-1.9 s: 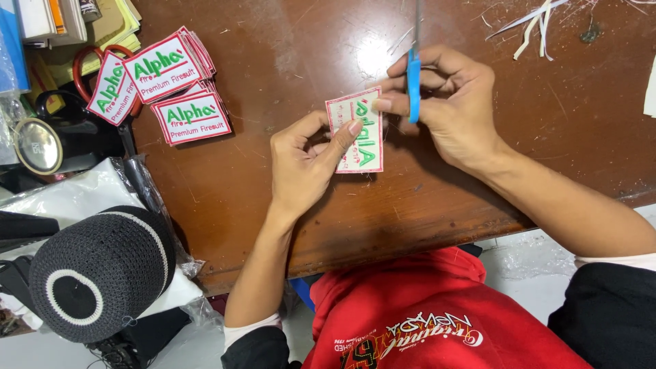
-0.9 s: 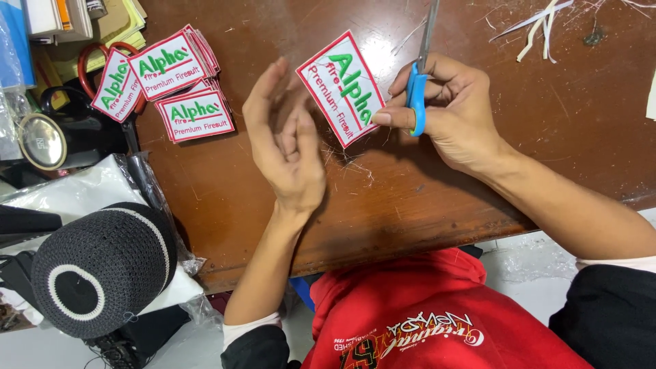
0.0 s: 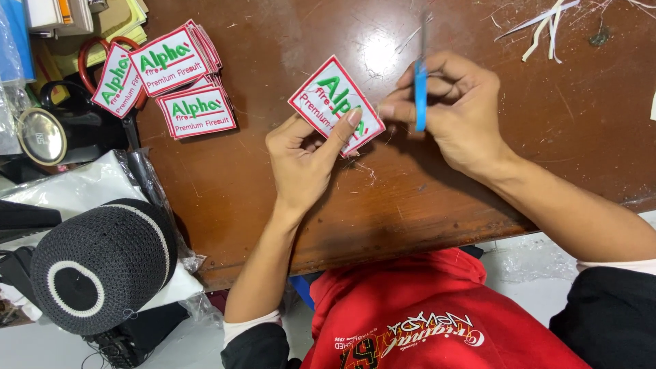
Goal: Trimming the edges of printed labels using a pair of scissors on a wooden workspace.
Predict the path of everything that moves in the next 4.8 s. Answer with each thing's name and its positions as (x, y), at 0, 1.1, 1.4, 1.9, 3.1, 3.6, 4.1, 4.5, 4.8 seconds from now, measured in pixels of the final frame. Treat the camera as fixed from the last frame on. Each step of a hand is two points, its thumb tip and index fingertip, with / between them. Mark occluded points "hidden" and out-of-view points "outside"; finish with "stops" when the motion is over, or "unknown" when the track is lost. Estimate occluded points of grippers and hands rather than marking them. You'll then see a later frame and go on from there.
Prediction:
white red-bordered Alpha label: (336, 106) (356, 114) (363, 119) (373, 124) (270, 88) (286, 92) stops
blue-handled scissors: (420, 74) (436, 61) (426, 68) (437, 58) (376, 136) stops
left hand: (354, 116)/(353, 122) (371, 124)/(370, 134) (377, 130)/(374, 135) (385, 133)/(385, 139) (313, 109)/(296, 99) (324, 111)/(309, 100) (325, 111)/(308, 98) (332, 114)/(313, 98) (333, 115)/(314, 97)
right hand: (382, 111)/(406, 86) (391, 92)/(420, 76) (384, 109)/(406, 84) (389, 97)/(417, 74) (364, 178)/(363, 152) (361, 177)/(360, 156) (360, 173)/(367, 160) stops

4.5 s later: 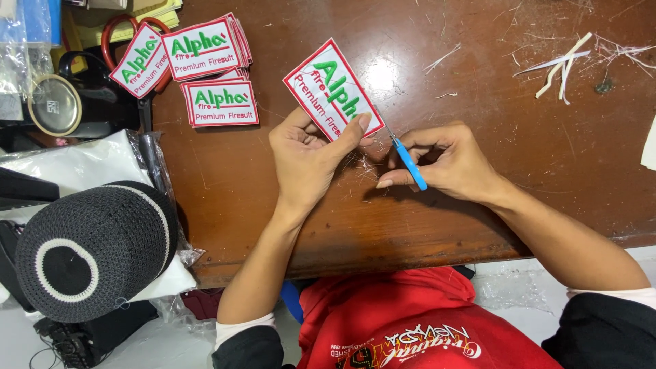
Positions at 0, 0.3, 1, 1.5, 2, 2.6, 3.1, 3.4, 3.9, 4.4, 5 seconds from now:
white red-bordered Alpha label: (332, 95) (332, 96) (337, 98) (342, 102) (349, 105) (335, 98) (320, 89) (335, 93) (345, 97) (342, 99) (350, 105)
blue-handled scissors: (400, 147) (400, 146) (400, 145) (401, 145) (402, 144) (419, 123) (401, 144) (414, 129) (451, 103) (448, 101) (440, 108)
left hand: (369, 121)/(350, 104) (371, 122)/(352, 104) (374, 125)/(355, 107) (374, 128)/(356, 110) (379, 133)/(359, 113) (366, 122)/(348, 107) (350, 110)/(334, 100) (365, 117)/(351, 104) (359, 109)/(356, 102) (363, 108)/(351, 100) (371, 116)/(351, 104)
right hand: (383, 182)/(390, 168) (383, 182)/(390, 168) (380, 181)/(389, 165) (378, 181)/(386, 162) (380, 178)/(388, 162) (388, 151)/(399, 146) (381, 168)/(396, 154) (389, 147)/(403, 145) (412, 117)/(417, 115) (412, 118)/(415, 116) (405, 128)/(406, 120)

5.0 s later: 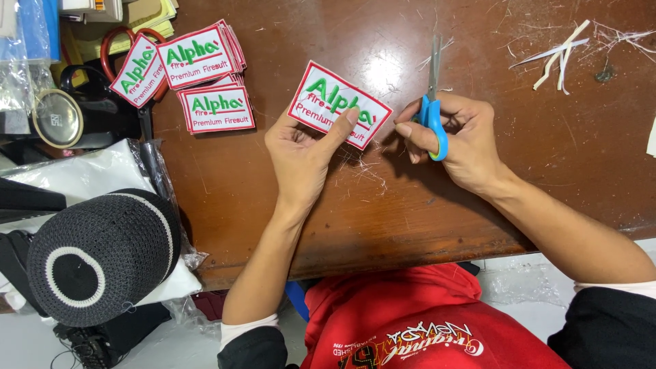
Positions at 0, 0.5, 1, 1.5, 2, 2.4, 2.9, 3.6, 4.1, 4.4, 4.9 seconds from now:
white red-bordered Alpha label: (339, 106) (362, 134) (341, 132) (350, 133) (363, 139) (369, 144) (366, 139) (360, 131) (378, 141) (374, 134) (370, 127)
blue-handled scissors: (430, 105) (430, 114) (456, 86) (426, 111) (442, 100) (444, 100) (443, 98) (434, 104) (440, 98) (427, 106) (444, 94)
left hand: (361, 116)/(341, 105) (375, 140)/(353, 122) (373, 132)/(362, 127) (380, 134)/(369, 127) (390, 144)/(381, 135) (396, 148)/(388, 139) (393, 142)/(383, 135) (376, 129)/(369, 125) (383, 137)/(370, 128) (380, 132)/(367, 125) (372, 122)/(358, 117)
right hand: (397, 126)/(398, 117) (396, 136)/(401, 128) (415, 104)/(421, 102) (393, 136)/(393, 122) (401, 121)/(407, 113) (404, 123)/(411, 116) (402, 119)/(409, 116) (399, 130)/(404, 129) (400, 121)/(407, 116) (393, 131)/(400, 122) (407, 117)/(411, 111)

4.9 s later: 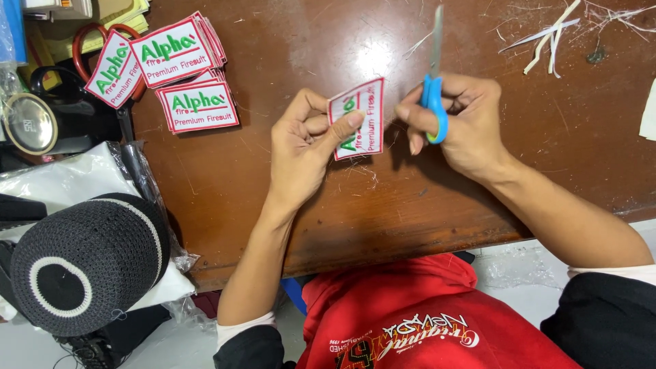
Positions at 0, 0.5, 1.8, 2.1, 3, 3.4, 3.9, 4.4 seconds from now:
white red-bordered Alpha label: (357, 121) (349, 115) (335, 103) (339, 106) (340, 108) (352, 113) (377, 130) (376, 134)
blue-handled scissors: (433, 84) (416, 98) (430, 87) (415, 105) (413, 106) (419, 101) (455, 72) (443, 84)
left hand: (359, 115)/(345, 111) (352, 110)/(334, 109) (336, 96)/(316, 100) (339, 98)/(319, 102) (341, 99)/(322, 101) (353, 110)/(333, 111) (376, 127)/(355, 132) (375, 125)/(357, 131)
right hand: (395, 109)/(400, 103) (381, 126)/(383, 113) (393, 113)/(397, 109) (384, 133)/(387, 126) (381, 134)/(385, 128) (383, 128)/(386, 119) (413, 94)/(410, 91) (400, 106)/(406, 108)

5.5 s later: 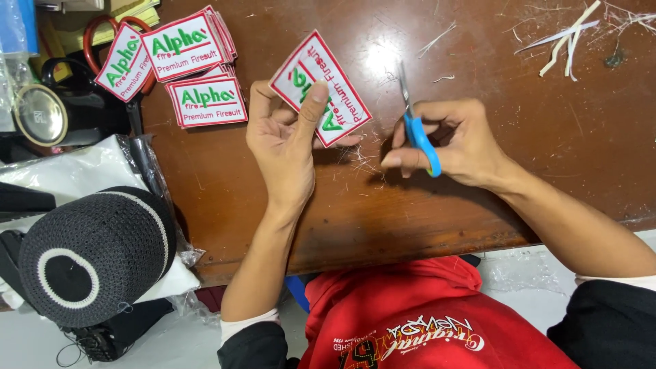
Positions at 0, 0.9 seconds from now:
white red-bordered Alpha label: (321, 89) (308, 79)
blue-handled scissors: (412, 122) (392, 142)
left hand: (320, 92)/(297, 103) (344, 112)/(298, 87)
right hand: (388, 166)/(396, 151) (372, 182)/(397, 167)

